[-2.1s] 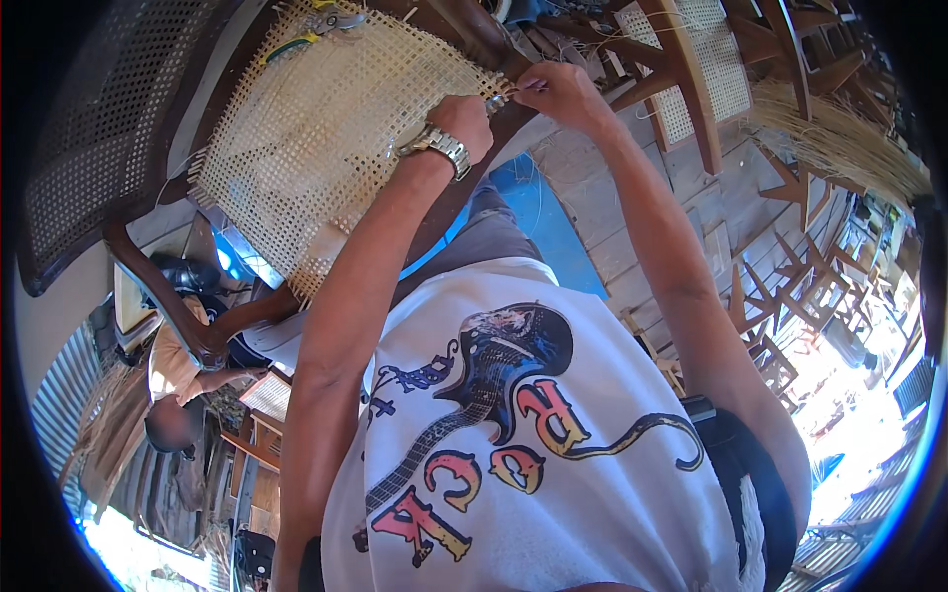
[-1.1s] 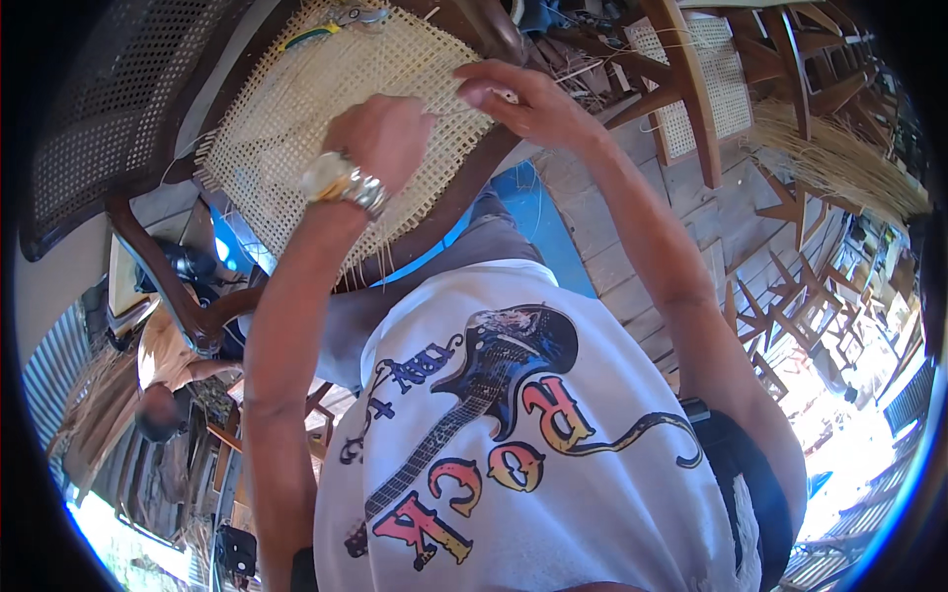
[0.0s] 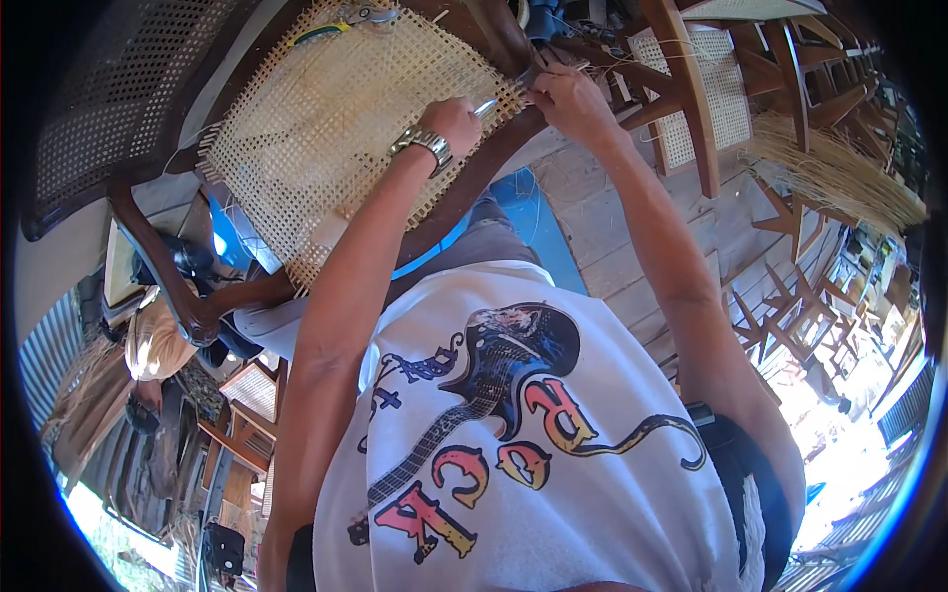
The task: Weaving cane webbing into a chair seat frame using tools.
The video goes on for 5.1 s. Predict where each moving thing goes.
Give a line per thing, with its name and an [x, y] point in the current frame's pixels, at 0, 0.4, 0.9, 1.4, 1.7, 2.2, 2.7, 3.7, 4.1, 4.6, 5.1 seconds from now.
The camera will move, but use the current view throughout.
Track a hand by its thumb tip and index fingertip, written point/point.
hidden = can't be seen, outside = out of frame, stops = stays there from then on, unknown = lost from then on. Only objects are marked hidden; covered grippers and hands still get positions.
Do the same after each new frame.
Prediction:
long thin cane strand: [530, 89] [532, 91] [524, 88] [530, 92] [528, 90] [528, 89] [528, 82] [531, 91] [526, 92] [518, 94] [504, 93]
left hand: [472, 113]/[466, 122] [487, 114]/[475, 137] [495, 109]/[487, 122] [497, 116]/[491, 124] [501, 115]/[493, 116] [496, 112]/[490, 113] [496, 106]/[487, 111] [491, 115]/[481, 112] [502, 110]/[491, 121] [446, 104]/[430, 112] [468, 108]/[464, 95]

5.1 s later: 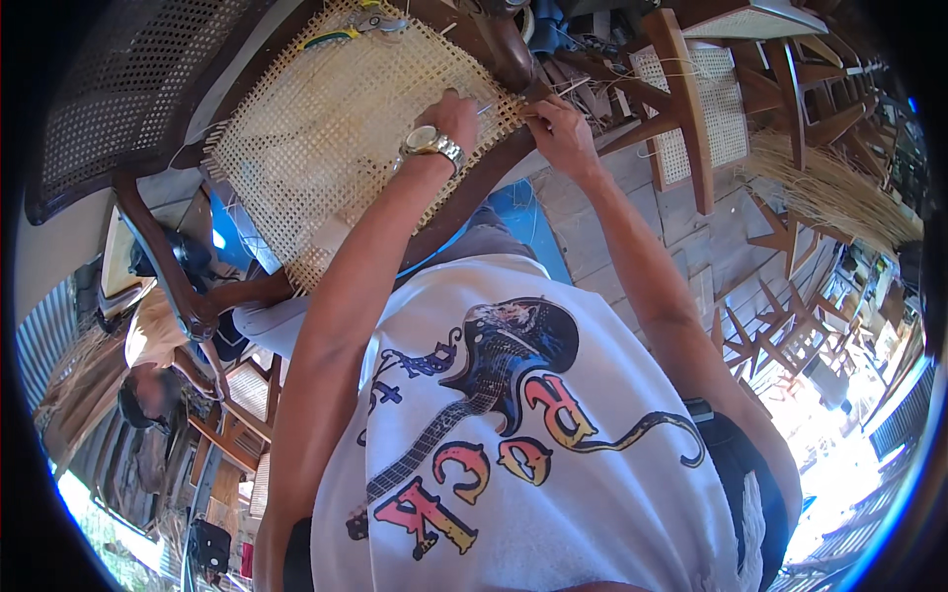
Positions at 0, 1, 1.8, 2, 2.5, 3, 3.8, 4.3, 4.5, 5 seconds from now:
small metal weaving tool: [481, 108] [468, 106] [289, 132] [251, 147] [289, 157] [208, 135] hidden hidden hidden [464, 113]
long thin cane strand: [507, 107] [521, 113] [424, 123] [313, 129] [380, 133] [294, 125] [286, 138] [611, 79] [708, 124] [539, 191]
left hand: [470, 120]/[468, 107] [461, 113]/[454, 104] [304, 135]/[292, 122] [287, 138]/[280, 146] [298, 147]/[291, 156] [215, 131]/[212, 136] [155, 178]/[142, 194] [488, 124]/[483, 121] [556, 164]/[541, 161] [490, 122]/[475, 111]
right hand: [535, 118]/[529, 113] [559, 115]/[570, 118] [592, 121]/[606, 105] [439, 128]/[440, 106] [474, 118]/[473, 116] [394, 116]/[398, 111] [384, 123]/[381, 118] [835, 43]/[814, 13] unknown

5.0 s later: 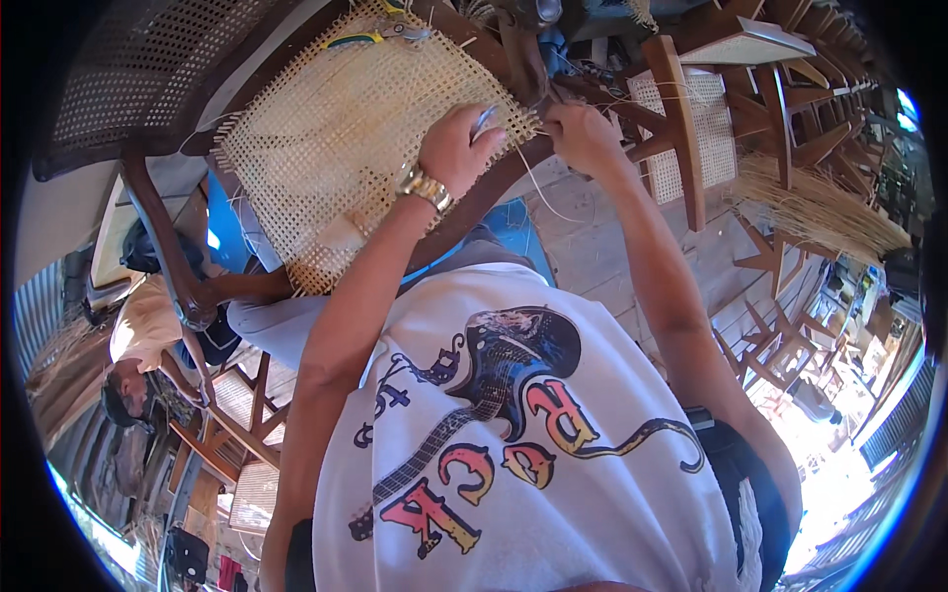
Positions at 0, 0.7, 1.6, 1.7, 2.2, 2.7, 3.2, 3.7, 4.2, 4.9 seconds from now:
small metal weaving tool: [481, 120] [485, 106] [498, 125] [500, 127] [506, 138] [505, 136] [504, 134] [503, 132] [490, 130] [472, 126]
long thin cane strand: [545, 200] [537, 174] [605, 140] [606, 139] [606, 140] [555, 180] [553, 173] [545, 188] [545, 183] [516, 123]
left hand: [505, 130]/[491, 119] [500, 121]/[479, 124] [497, 135]/[488, 151] [500, 134]/[492, 149] [508, 142]/[500, 151] [503, 136]/[500, 148] [491, 136]/[487, 139] [491, 138]/[488, 147] [508, 130]/[483, 135] [467, 133]/[458, 138]
right hand: [558, 124]/[556, 123] [512, 123]/[510, 117] [537, 128]/[534, 122] [538, 129]/[533, 123] [529, 125]/[526, 124] [540, 125]/[536, 124] [535, 129]/[533, 129] [542, 130]/[535, 127] [543, 131]/[530, 125] [514, 128]/[519, 124]

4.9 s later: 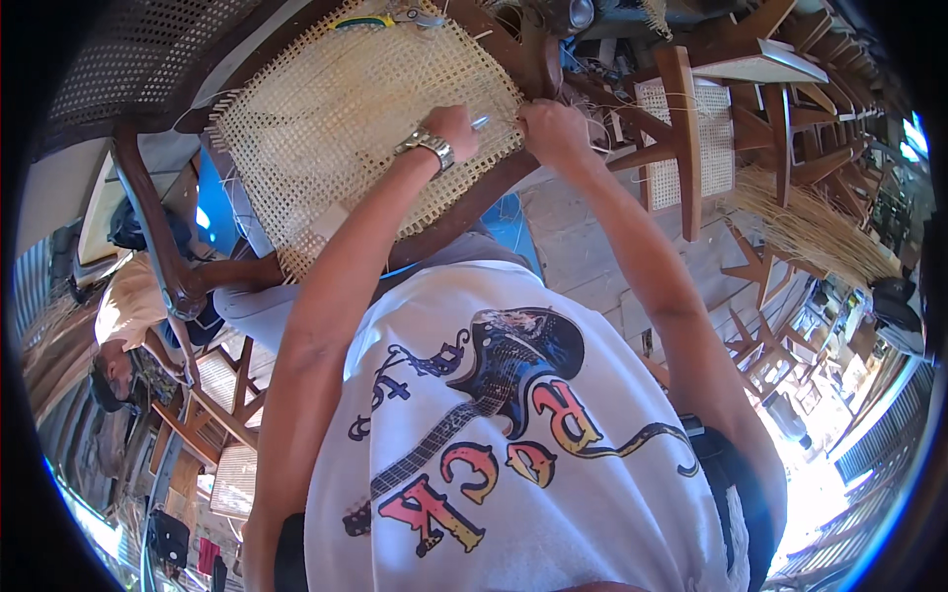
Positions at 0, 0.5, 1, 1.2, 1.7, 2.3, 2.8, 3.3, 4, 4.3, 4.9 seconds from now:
small metal weaving tool: [478, 121] [489, 123] [500, 125] hidden hidden hidden [481, 125] [487, 122] [495, 117] [486, 118] [471, 120]
long thin cane strand: [524, 121] [526, 111] [511, 116] [512, 123] [508, 120] [467, 89] [512, 121] [520, 113] [507, 116] [453, 110] [496, 115]
left hand: [473, 128]/[463, 132] [486, 125]/[474, 132] [489, 131]/[482, 138] [492, 138]/[484, 149] [495, 123]/[480, 122] [454, 94]/[422, 97] [474, 133]/[469, 145] [488, 123]/[480, 119] [489, 120]/[472, 122] [404, 106]/[375, 111] [459, 123]/[452, 132]
right hand: [521, 126]/[527, 123] [534, 128]/[532, 127] [524, 129]/[520, 123] [523, 128]/[524, 123] [520, 131]/[520, 128] [492, 103]/[484, 88] [522, 128]/[521, 123] [528, 118]/[530, 112] [513, 129]/[510, 123] [513, 125]/[512, 115] [505, 117]/[510, 116]

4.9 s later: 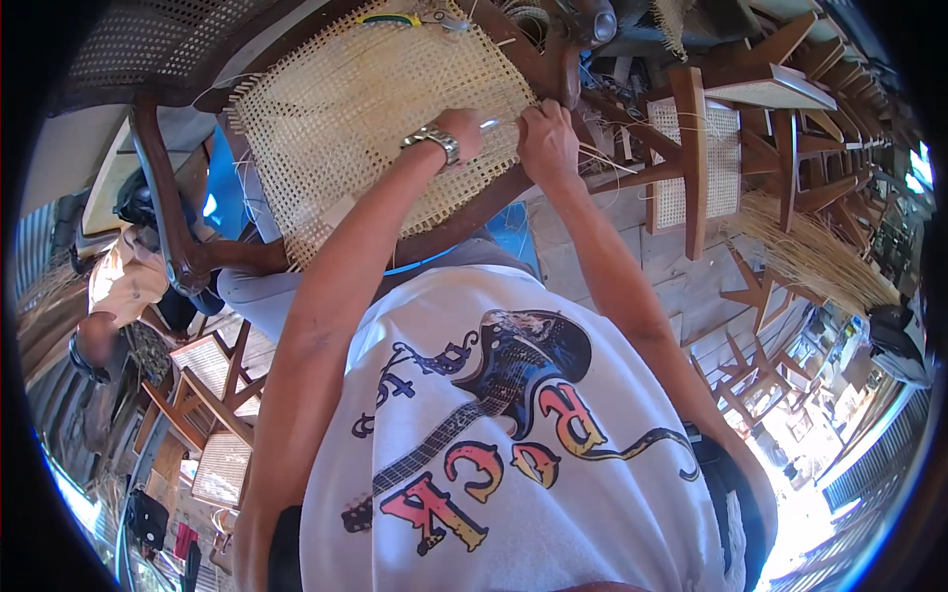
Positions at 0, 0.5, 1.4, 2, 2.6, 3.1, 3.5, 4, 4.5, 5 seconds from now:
small metal weaving tool: [487, 124] hidden hidden hidden hidden [487, 100] [489, 107] [442, 89] [334, 48] [503, 108]
long thin cane strand: [512, 121] [513, 118] hidden hidden [532, 119] [564, 188] [574, 192] [519, 123] [469, 111] [539, 122]
left hand: [476, 126]/[469, 135] [490, 130]/[484, 128] [511, 125]/[499, 117] [392, 98]/[374, 96] [484, 118]/[477, 104] [485, 115]/[477, 106] [491, 120]/[472, 114] [451, 106]/[433, 96] [383, 75]/[371, 63] [492, 117]/[483, 109]
right hand: [521, 123]/[526, 123] [523, 122]/[522, 120] [520, 119]/[521, 118] [552, 131]/[546, 120] [545, 141]/[546, 134] [585, 140]/[590, 136] [593, 146]/[601, 153] [579, 140]/[593, 144] [562, 148]/[567, 146] [569, 133]/[579, 136]

